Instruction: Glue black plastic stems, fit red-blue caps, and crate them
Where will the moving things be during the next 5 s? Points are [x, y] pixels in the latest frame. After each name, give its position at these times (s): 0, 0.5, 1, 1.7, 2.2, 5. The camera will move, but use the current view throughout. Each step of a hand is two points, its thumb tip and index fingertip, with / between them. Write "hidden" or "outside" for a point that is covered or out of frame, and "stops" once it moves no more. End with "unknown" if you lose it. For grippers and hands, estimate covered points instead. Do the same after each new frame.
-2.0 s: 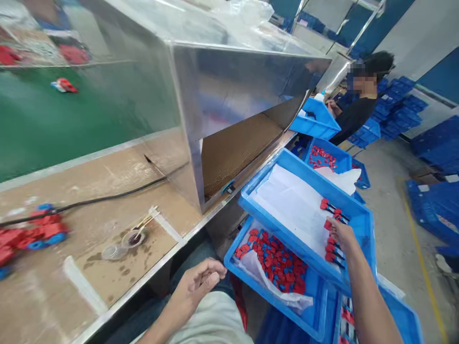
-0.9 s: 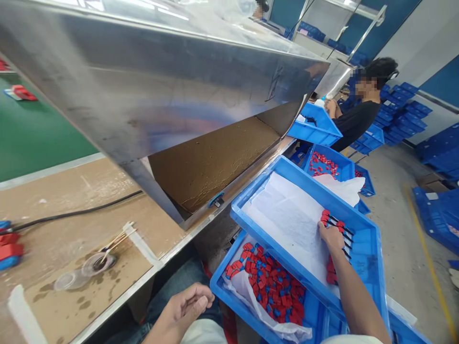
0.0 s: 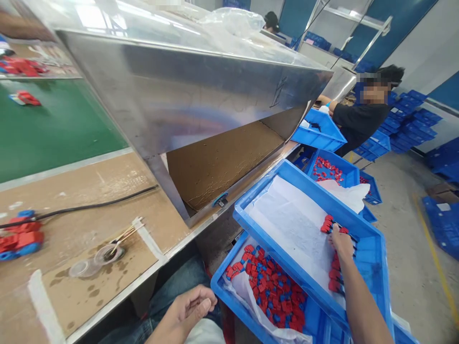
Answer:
left hand: [211, 297]/[214, 309] [210, 306]/[211, 317] [191, 324]/[194, 331] [178, 319]/[181, 329] [180, 316]/[183, 326] outside
right hand: [327, 228]/[332, 230] [315, 235]/[314, 248] [257, 242]/[262, 256] [256, 232]/[261, 223] [255, 232]/[260, 224] unknown

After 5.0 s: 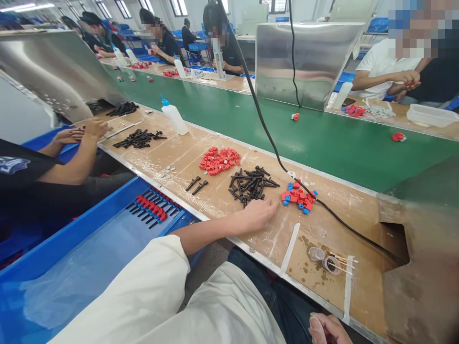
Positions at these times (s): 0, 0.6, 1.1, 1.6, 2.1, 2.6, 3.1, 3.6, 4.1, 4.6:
black plastic stem: hidden [304, 305] [303, 308] [296, 276] [298, 268] [298, 261] [305, 259] [313, 263] [312, 265] [310, 269]
wooden cotton swab: hidden hidden hidden hidden [342, 270] [350, 278] [358, 278] [350, 299] [334, 291] [321, 303]
left hand: [268, 218]/[275, 210] [300, 329]/[305, 312] [311, 306]/[305, 321] [297, 275]/[296, 284] [301, 267]/[301, 274] [303, 260]/[301, 266] [309, 258]/[308, 262] [317, 262]/[315, 267] [317, 266]/[315, 273] [314, 269]/[311, 278]

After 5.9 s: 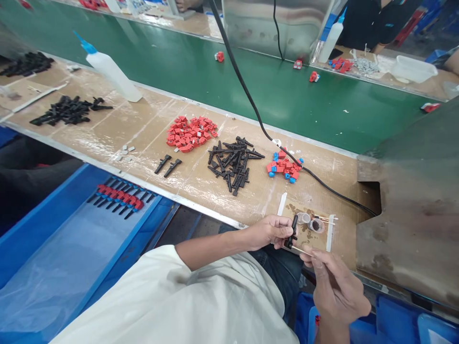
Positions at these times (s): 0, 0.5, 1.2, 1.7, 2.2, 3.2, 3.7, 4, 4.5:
black plastic stem: [292, 231] [290, 229] [283, 222] [283, 221] [291, 222] [304, 223] [303, 227] [300, 228] [298, 229]
wooden cotton swab: [304, 252] [341, 240] [327, 229] [326, 229] [333, 230] [332, 250] [323, 248] [311, 251] [308, 251]
left hand: [297, 230]/[294, 236] [291, 228]/[292, 233] [284, 222]/[285, 226] [285, 221]/[285, 225] [293, 222]/[293, 227] [307, 221]/[306, 225] [309, 229]/[305, 232] [304, 226]/[302, 232] [304, 230]/[299, 235]
right hand: [312, 259]/[313, 253] [352, 243]/[352, 236] [334, 233]/[331, 226] [331, 232]/[330, 228] [343, 231]/[341, 232] [342, 258]/[344, 253] [328, 257]/[327, 250] [318, 259]/[312, 256] [317, 257]/[312, 257]

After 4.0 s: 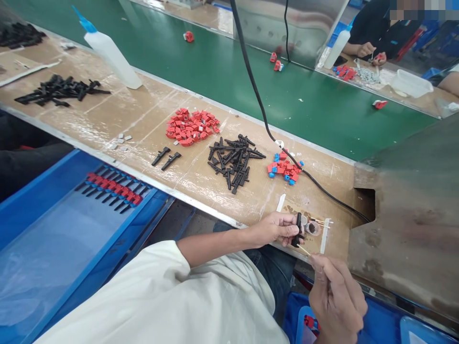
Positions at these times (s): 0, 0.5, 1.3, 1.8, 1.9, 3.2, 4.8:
black plastic stem: [298, 230] [296, 231] [282, 218] [254, 209] [248, 209] [218, 183] [262, 202]
wooden cotton swab: [308, 253] [305, 253] [324, 234] hidden hidden hidden hidden
red-blue plastic cap: hidden hidden hidden hidden hidden [276, 186] [275, 210]
left hand: [303, 229]/[299, 234] [303, 233]/[296, 237] [286, 217]/[284, 221] [251, 207]/[256, 212] [243, 206]/[249, 212] [215, 183]/[224, 189] [261, 200]/[266, 203]
right hand: [313, 261]/[308, 258] [313, 259]/[309, 259] [334, 240]/[330, 233] [310, 217]/[309, 212] [286, 206]/[287, 204] [270, 184]/[274, 183] [281, 218]/[276, 215]

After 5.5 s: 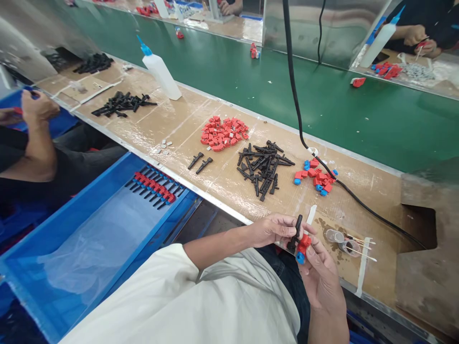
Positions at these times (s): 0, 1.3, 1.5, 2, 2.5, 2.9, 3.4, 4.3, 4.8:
black plastic stem: [296, 234] [318, 261] [315, 264] [310, 258] [313, 263] [316, 259] [320, 266] [310, 272] [308, 268]
red-blue plastic cap: [303, 248] [326, 287] [324, 285] [315, 279] [313, 282] [316, 277] [325, 296] [313, 302] [312, 292]
left hand: [299, 231]/[299, 238] [329, 264]/[317, 258] [328, 268]/[309, 260] [329, 266]/[304, 254] [327, 272]/[305, 257] [325, 271]/[311, 262] [321, 292]/[334, 289] [311, 290]/[319, 296] [307, 276]/[320, 282]
right hand: [307, 245]/[304, 235] [341, 295]/[327, 270] [336, 291]/[326, 263] [318, 287]/[325, 263] [314, 290]/[320, 265] [320, 287]/[304, 267] [312, 287]/[323, 283] [301, 293]/[317, 286] [302, 286]/[307, 280]

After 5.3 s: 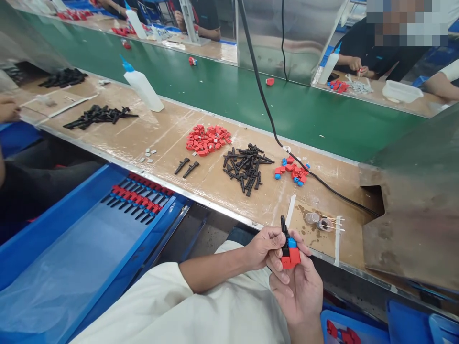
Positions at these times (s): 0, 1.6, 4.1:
left hand: [283, 236]/[292, 242] [349, 341]/[341, 343] outside/[322, 339]

